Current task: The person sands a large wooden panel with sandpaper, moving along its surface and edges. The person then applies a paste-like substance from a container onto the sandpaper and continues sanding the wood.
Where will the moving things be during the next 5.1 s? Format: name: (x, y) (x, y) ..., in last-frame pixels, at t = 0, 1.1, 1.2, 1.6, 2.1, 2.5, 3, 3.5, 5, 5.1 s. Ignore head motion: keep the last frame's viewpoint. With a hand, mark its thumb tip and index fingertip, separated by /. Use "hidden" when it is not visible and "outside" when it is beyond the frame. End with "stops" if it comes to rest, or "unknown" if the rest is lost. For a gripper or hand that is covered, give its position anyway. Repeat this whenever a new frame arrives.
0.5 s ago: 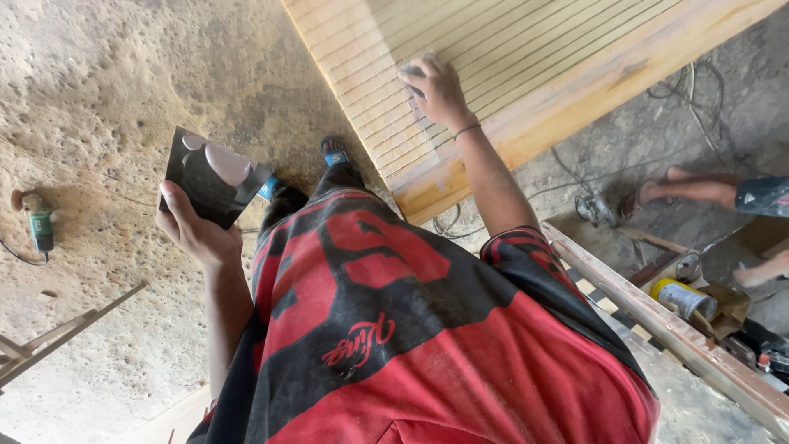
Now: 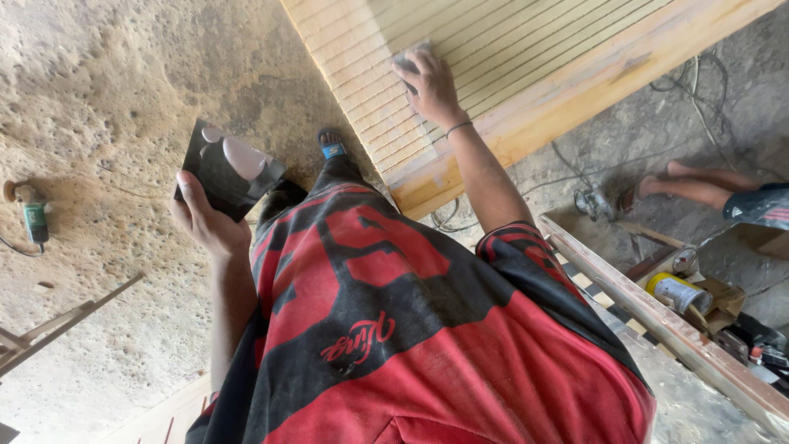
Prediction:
dark metal plate with pink putty: (228, 170) (231, 167) (231, 164) (232, 167) (231, 172) (234, 169) (237, 158) (283, 118) (204, 177) (204, 174)
small gray scraper blade: (407, 68) (414, 65) (415, 61) (402, 55) (403, 55) (404, 56) (403, 50) (302, 133) (397, 45) (396, 42)
left hand: (179, 179)/(194, 171) (185, 175)/(196, 159) (180, 176)/(194, 165) (187, 181)/(199, 169) (187, 187)/(197, 173) (215, 186)/(196, 167) (182, 163)/(195, 149) (220, 125)/(241, 108) (149, 189)/(167, 184) (150, 190)/(165, 183)
right hand: (410, 86)/(394, 68) (420, 76)/(403, 67) (421, 72)/(403, 63) (401, 65)/(390, 55) (408, 77)/(392, 59) (411, 80)/(395, 62) (410, 52)/(393, 36) (333, 165)/(304, 149) (399, 60)/(383, 44) (400, 58)/(384, 42)

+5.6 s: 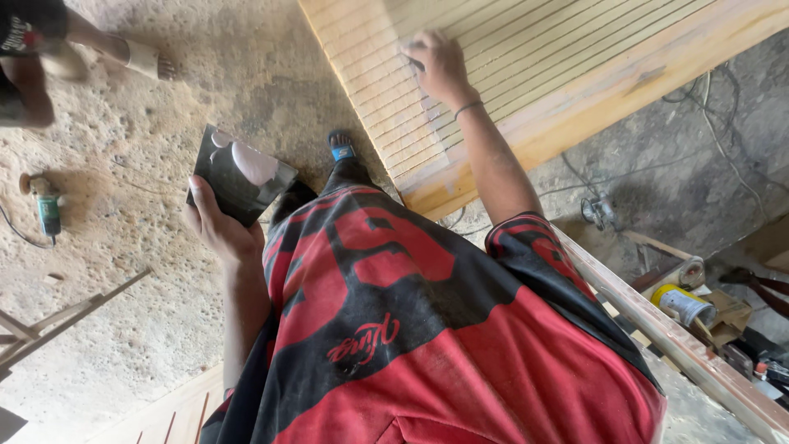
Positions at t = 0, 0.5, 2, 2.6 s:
small gray scraper blade: (413, 52) (412, 48) (405, 28) (409, 31)
right hand: (417, 62)/(401, 50) (418, 62)/(403, 46) (411, 44)/(394, 29) (413, 47)/(395, 31)

